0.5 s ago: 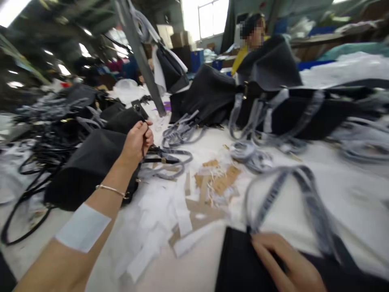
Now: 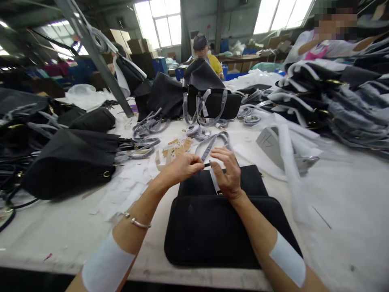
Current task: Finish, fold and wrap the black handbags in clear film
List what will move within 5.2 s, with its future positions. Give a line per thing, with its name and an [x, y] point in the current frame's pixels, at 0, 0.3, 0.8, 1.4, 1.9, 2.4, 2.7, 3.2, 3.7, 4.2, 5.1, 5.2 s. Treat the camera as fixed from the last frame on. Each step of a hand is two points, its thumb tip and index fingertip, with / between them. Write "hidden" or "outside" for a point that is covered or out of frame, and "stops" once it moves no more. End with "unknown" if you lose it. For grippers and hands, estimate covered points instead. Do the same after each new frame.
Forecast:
black handbag with wrapped handles: [225, 217] [225, 217] [225, 217] [227, 218] [232, 222] [232, 228] [236, 232] [230, 225] [229, 220] [224, 223] [224, 219] [224, 219]
small black strap with gold buckle: [207, 165] [193, 169] [215, 151] [244, 144] [234, 181] [225, 189] [228, 176] [257, 169] [237, 163] [237, 163] [247, 173] [244, 166]
left hand: [207, 164]/[201, 171] [190, 172]/[185, 176] [216, 143]/[210, 148] [220, 186]/[218, 190] [228, 244]/[228, 236] [224, 239]/[225, 236] [225, 203]/[223, 204] [232, 170]/[237, 169] [232, 168]/[240, 164] [236, 168]/[240, 168] [226, 158]/[225, 156] [225, 156]/[222, 153]
right hand: [213, 163]/[210, 156] [197, 173]/[196, 172] [214, 154]/[210, 151] [246, 142]/[238, 143] [237, 182]/[240, 192] [226, 194]/[231, 199] [228, 180]/[231, 185] [256, 167]/[256, 170] [241, 167]/[245, 170] [242, 164]/[243, 167] [246, 169]/[236, 158] [242, 164]/[236, 155]

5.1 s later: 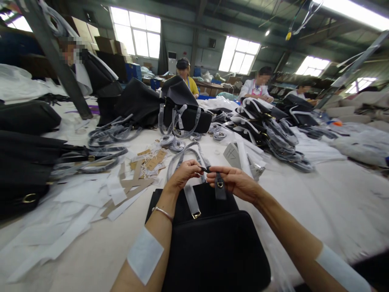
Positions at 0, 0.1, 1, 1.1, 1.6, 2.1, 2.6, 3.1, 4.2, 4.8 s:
black handbag with wrapped handles: [205, 239] [205, 239] [205, 239] [205, 239] [205, 239] [205, 239] [199, 229] [199, 230] [202, 232] [203, 233]
small black strap with gold buckle: [219, 183] [217, 177] [203, 160] [198, 162] [203, 166] [206, 168] [208, 169] [209, 168] [214, 176] [215, 180]
left hand: [201, 170]/[199, 169] [200, 168]/[197, 165] [196, 157]/[193, 158] [196, 158]/[192, 159] [203, 161]/[199, 164] [206, 166]/[207, 164] [207, 167]/[208, 169] [206, 165]/[207, 167] [210, 175]/[210, 177] [212, 179]/[214, 181]
right hand: [219, 180]/[210, 170] [215, 175]/[210, 167] [203, 163]/[200, 166] [200, 169]/[195, 164] [204, 165]/[205, 169] [207, 167]/[207, 172] [208, 164]/[208, 162] [214, 167]/[215, 166] [220, 179]/[212, 179] [220, 183]/[216, 184]

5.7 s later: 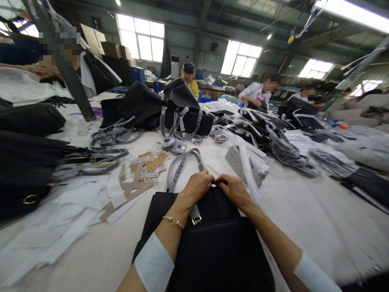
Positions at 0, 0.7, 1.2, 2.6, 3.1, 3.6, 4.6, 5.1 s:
black handbag with wrapped handles: [202, 241] [205, 242] [210, 223] [200, 238] [202, 252] [199, 252] [202, 253] [200, 259]
small black strap with gold buckle: [214, 183] [214, 181] [220, 185] [217, 199] [220, 205] [221, 207] [229, 214] [229, 214]
left hand: [210, 181]/[214, 183] [205, 179]/[206, 181] [221, 191]/[224, 185] [209, 191]/[215, 192] [211, 185]/[215, 185] [210, 181]/[214, 177] [232, 203]/[229, 218] [228, 201]/[224, 208]
right hand: [218, 182]/[215, 183] [220, 186]/[213, 183] [220, 190]/[221, 187] [229, 209]/[221, 208] [227, 214]/[221, 210] [229, 217]/[224, 216] [240, 226]/[235, 230] [232, 218]/[228, 210]

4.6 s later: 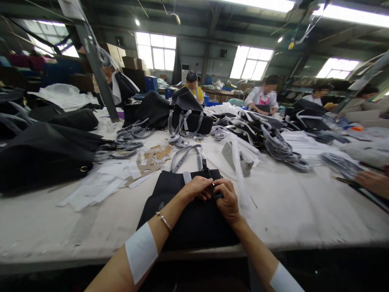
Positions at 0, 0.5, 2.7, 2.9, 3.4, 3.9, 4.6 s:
small black strap with gold buckle: [213, 186] [213, 187] hidden [208, 179] [212, 176] [207, 171] [211, 168]
white protective wrapping strip: hidden hidden [177, 148] [213, 173] [206, 184] [198, 178] [200, 180]
left hand: [215, 179]/[213, 190] [214, 178]/[211, 184] [209, 175]/[211, 175] [206, 174]/[208, 175] [208, 176]/[210, 176] [200, 173]/[195, 175] [203, 176]/[204, 178]
right hand: [220, 194]/[215, 195] [216, 189]/[212, 184] [179, 154]/[181, 158] [215, 175]/[215, 177] [215, 174]/[216, 179] [212, 163]/[209, 165] [220, 163]/[218, 166]

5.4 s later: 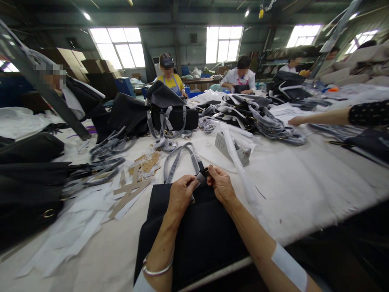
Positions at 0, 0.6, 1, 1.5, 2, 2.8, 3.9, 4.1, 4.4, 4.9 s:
small black strap with gold buckle: [205, 172] [203, 174] [203, 173] [203, 176] [203, 176] [205, 178] [198, 177] stops
white protective wrapping strip: [198, 181] [199, 180] [200, 181] [199, 186] [201, 196] [199, 195] [197, 184] [198, 185] [200, 186] [200, 174]
left hand: [198, 180]/[199, 182] [201, 183]/[202, 183] [203, 184]/[205, 183] [204, 181]/[201, 181] [203, 178]/[202, 183] [201, 173]/[201, 176] [199, 174]/[196, 180] [197, 173]/[197, 180] [198, 174]/[199, 179] [204, 174]/[201, 178]
right hand: [209, 167]/[206, 170] [204, 170]/[203, 171] [205, 169]/[204, 171] [203, 170]/[200, 174] [202, 170]/[200, 176] [203, 173]/[208, 180] [200, 172]/[200, 176] stops

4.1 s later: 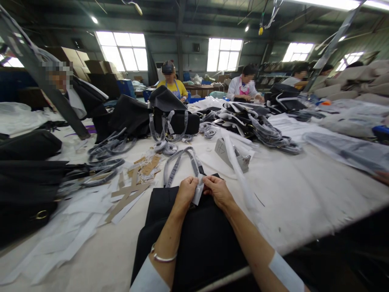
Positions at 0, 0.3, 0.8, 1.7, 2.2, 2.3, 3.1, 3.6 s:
white protective wrapping strip: [199, 190] [200, 191] [201, 179] stops
long clear film strip: [238, 174] [238, 174] [238, 174] [238, 174] [238, 174] [242, 179] [240, 186] [240, 186]
left hand: [198, 178]/[197, 185] [199, 179]/[200, 184] [205, 180]/[202, 184] stops
right hand: [202, 178]/[203, 182] [203, 178]/[203, 181] [202, 176]/[202, 182] [250, 152]/[251, 157] [243, 148]/[242, 150] [240, 153]/[239, 155] [236, 149]/[234, 148] [242, 151]/[243, 153]

